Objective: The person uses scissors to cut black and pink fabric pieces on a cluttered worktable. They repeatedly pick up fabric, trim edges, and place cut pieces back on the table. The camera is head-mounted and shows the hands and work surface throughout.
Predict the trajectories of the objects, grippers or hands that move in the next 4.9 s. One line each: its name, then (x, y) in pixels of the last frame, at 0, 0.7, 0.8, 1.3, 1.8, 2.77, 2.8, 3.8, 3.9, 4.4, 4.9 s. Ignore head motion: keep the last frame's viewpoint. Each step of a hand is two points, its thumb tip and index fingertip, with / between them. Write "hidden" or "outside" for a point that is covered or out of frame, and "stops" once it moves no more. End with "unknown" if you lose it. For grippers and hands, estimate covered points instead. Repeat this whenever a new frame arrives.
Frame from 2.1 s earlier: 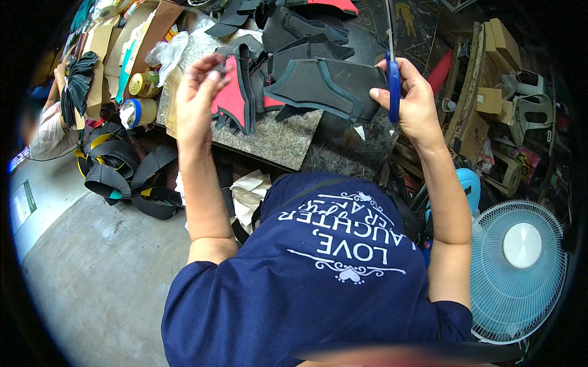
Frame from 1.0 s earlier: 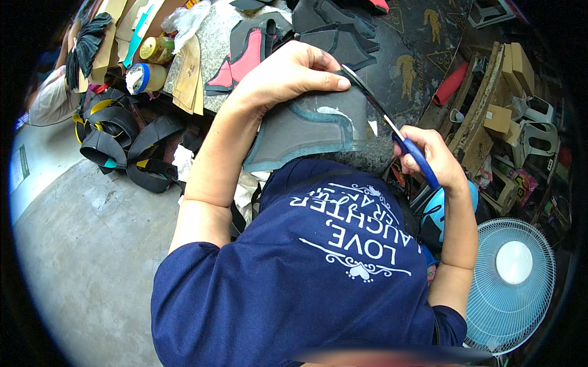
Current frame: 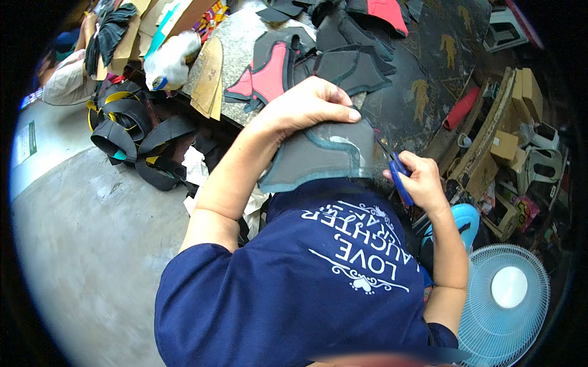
blue-handled scissors: (391, 161) (431, 123) (425, 120) (411, 108) (403, 87) (305, 44) (304, 44) (410, 96) (415, 105) (430, 123) (420, 103)
clear plastic bag: (171, 60) (184, 115) (186, 121) (193, 142) (239, 22) (236, 33) stops
yellow-lidded jar: (181, 51) (181, 51) (181, 51) (181, 51) (181, 51) (177, 30) (178, 27) (231, 19) stops
black fabric piece with teal trim: (323, 154) (278, 72) (278, 72) (278, 72) (278, 72) (276, 69) (276, 69) (282, 77) (282, 74) (267, 64) (267, 64)
black and pink fabric piece: (349, 70) (349, 70) (349, 70) (349, 70) (349, 70) (349, 70) (349, 70) (349, 70) (349, 70) (370, 83) (378, 119)
left hand: (354, 114)/(349, 112) (224, 165)/(218, 153) (218, 165)/(211, 155) (177, 142)/(176, 129) (224, 22)/(227, 16) (185, 31)/(167, 18) (187, 30)/(169, 17) (320, 72)/(307, 39) (319, 64)/(304, 31) (356, 86)/(350, 64) (389, 115)/(384, 85)
right hand: (386, 171)/(401, 172) (425, 133)/(424, 142) (420, 133)/(419, 142) (405, 127)/(409, 134) (395, 106)/(400, 115) (303, 48)/(320, 37) (302, 48)/(320, 37) (406, 113)/(420, 120) (409, 123)/(419, 129) (416, 140)/(420, 141) (384, 129)/(398, 104)

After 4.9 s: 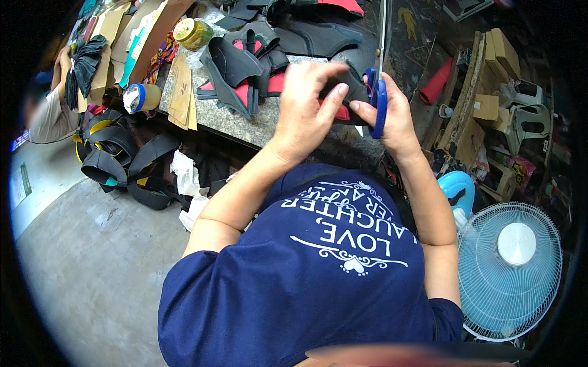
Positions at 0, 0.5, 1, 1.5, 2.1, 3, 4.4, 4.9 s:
blue-handled scissors: (379, 73) (357, 113) (358, 116) (361, 115) (358, 44) (447, 79) (361, 110) (360, 115)
black and pink fabric piece: (338, 96) (293, 109) (291, 111) (278, 119) (225, 64) (206, 61) stops
black fabric piece with teal trim: (320, 39) (320, 39) (320, 39) (320, 39) (320, 39) (361, 95) (299, 105) (297, 109)
left hand: (348, 91)/(339, 63) (315, 83)/(314, 76) (315, 88)/(316, 79) (300, 89)/(301, 85) (259, 55)/(233, 30) (327, 72)/(324, 65) (305, 82)/(312, 73) (305, 83)/(314, 75)
right hand: (348, 105)/(358, 79) (362, 134)/(358, 133) (360, 142)/(368, 144) (360, 139)/(369, 142) (358, 66)/(377, 58) (406, 109)/(415, 90) (370, 133)/(375, 138) (373, 138)/(372, 144)

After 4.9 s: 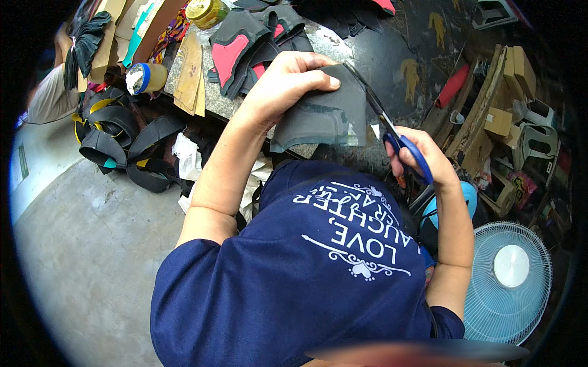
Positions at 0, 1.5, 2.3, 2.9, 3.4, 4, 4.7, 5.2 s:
blue-handled scissors: (386, 124) (402, 104) (403, 67) (373, 15) (378, 30) (367, 17) (414, 71) (400, 121)
black fabric piece with teal trim: (323, 112) (271, 47) (246, 43) stops
black fabric piece with teal trim: outside outside outside (319, 9) (319, 24) (315, 26) (374, 100) (337, 104)
left hand: (334, 82)/(342, 74) (279, 34)/(259, 13) outside outside outside outside (380, 87)/(367, 58) (350, 83)/(350, 70)
right hand: (397, 151)/(392, 154) (397, 123)/(394, 131) (404, 82)/(394, 95) (386, 13)/(359, 44) (394, 29)/(375, 67) (375, 14)/(371, 49) (393, 104)/(390, 85) (405, 151)/(400, 148)

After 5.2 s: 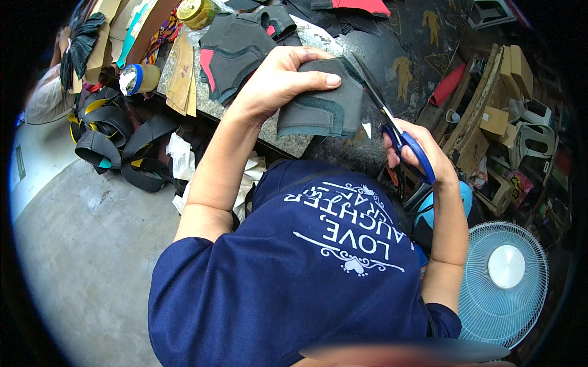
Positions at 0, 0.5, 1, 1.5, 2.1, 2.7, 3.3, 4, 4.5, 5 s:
blue-handled scissors: (390, 119) (391, 121) (389, 122) (397, 108) (394, 56) (421, 48) (399, 26) (409, 0) (406, 33) (429, 50)
black fabric piece with teal trim: (323, 103) (324, 102) (322, 103) (283, 82) (278, 47) (261, 65) stops
black and pink fabric piece: (354, 6) (354, 6) (354, 6) (354, 6) (354, 6) outside (348, 26) (344, 36) (342, 51) (388, 73)
left hand: (338, 81)/(339, 69) (338, 80)/(341, 69) (338, 84)/(341, 73) (297, 67)/(290, 45) (302, 61)/(288, 20) outside outside (324, 13)/(328, 6) (309, 7)/(311, 6) (380, 91)/(396, 57)
right hand: (395, 150)/(390, 147) (392, 152)/(399, 150) (388, 155)/(398, 151) (389, 134)/(395, 135) (394, 69)/(390, 85) (419, 59)/(410, 72) (408, 36)/(401, 59) (406, 19)/(411, 27) (402, 45)/(414, 46) (416, 73)/(409, 70)

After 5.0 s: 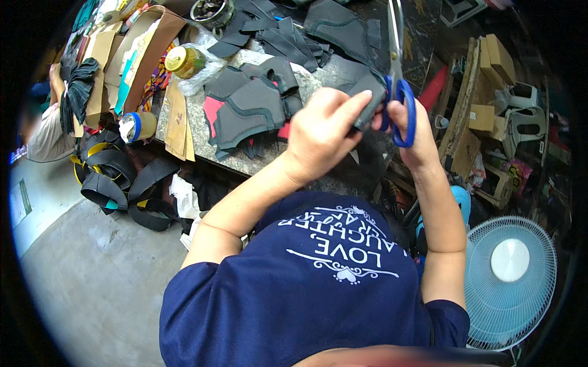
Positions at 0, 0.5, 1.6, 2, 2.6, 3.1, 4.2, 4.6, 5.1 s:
blue-handled scissors: (397, 73) (397, 104) (379, 157) (381, 161) (375, 162) (376, 162) (380, 135) (384, 52) outside
black and pink fabric piece: (363, 103) (340, 153) (318, 161) (318, 166) (318, 175) (314, 177) (257, 119) (258, 95) (253, 91)
left hand: (357, 123)/(365, 90) (359, 117)/(355, 101) (337, 115)/(339, 115) (337, 117)/(337, 117) (333, 120)/(333, 125) (335, 125)/(335, 127) (268, 88)/(260, 76) (291, 87)/(264, 55) (289, 87)/(262, 55)
right hand: (387, 100)/(381, 97) (380, 142)/(381, 130) (386, 187)/(383, 185) (383, 192)/(391, 191) (375, 193)/(381, 191) (377, 192)/(387, 188) (373, 157)/(377, 163) (371, 74)/(385, 72) (339, 16)/(356, 4)

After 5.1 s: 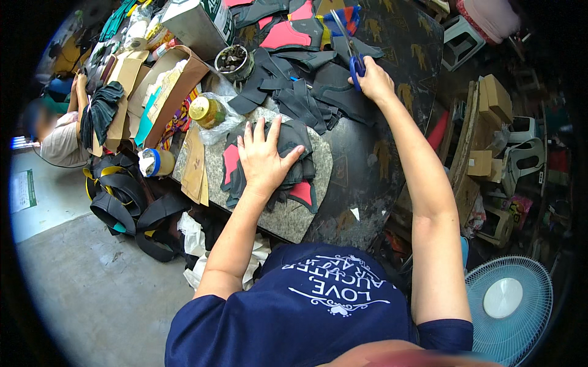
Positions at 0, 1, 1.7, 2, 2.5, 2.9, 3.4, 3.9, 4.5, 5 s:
blue-handled scissors: (352, 53) (401, 122) (398, 130) (399, 130) (398, 130) (397, 127) (396, 135) (421, 158) (386, 177) (388, 190)
black fabric piece with teal trim: (342, 90) (368, 164) (362, 154) (362, 154) (362, 154) (362, 154) (366, 169) (380, 178) (352, 183) (346, 181)
folded black fabric piece: (360, 51) (377, 90) stops
black and pink fabric piece: hidden (276, 13) (276, 13) (278, 10) (317, 5) (365, 129) stops
black fabric piece with teal trim: hidden hidden hidden hidden hidden (379, 49) (367, 99) (342, 103) stops
left hand: (300, 148)/(277, 116) (299, 147)/(276, 114) (306, 40)/(304, 22) (290, 25)/(284, 17) outside (355, 50)/(355, 44) (354, 138)/(362, 117) (357, 158)/(347, 132) (348, 166)/(336, 140) (340, 171)/(331, 145)
right hand: (348, 77)/(364, 64) (384, 156)/(391, 143) (377, 150)/(385, 144) (377, 151)/(385, 145) (377, 149)/(385, 143) (375, 147)/(383, 142) (379, 157)/(386, 152) (400, 178)/(402, 162) (378, 203)/(378, 200) (401, 205)/(385, 218)

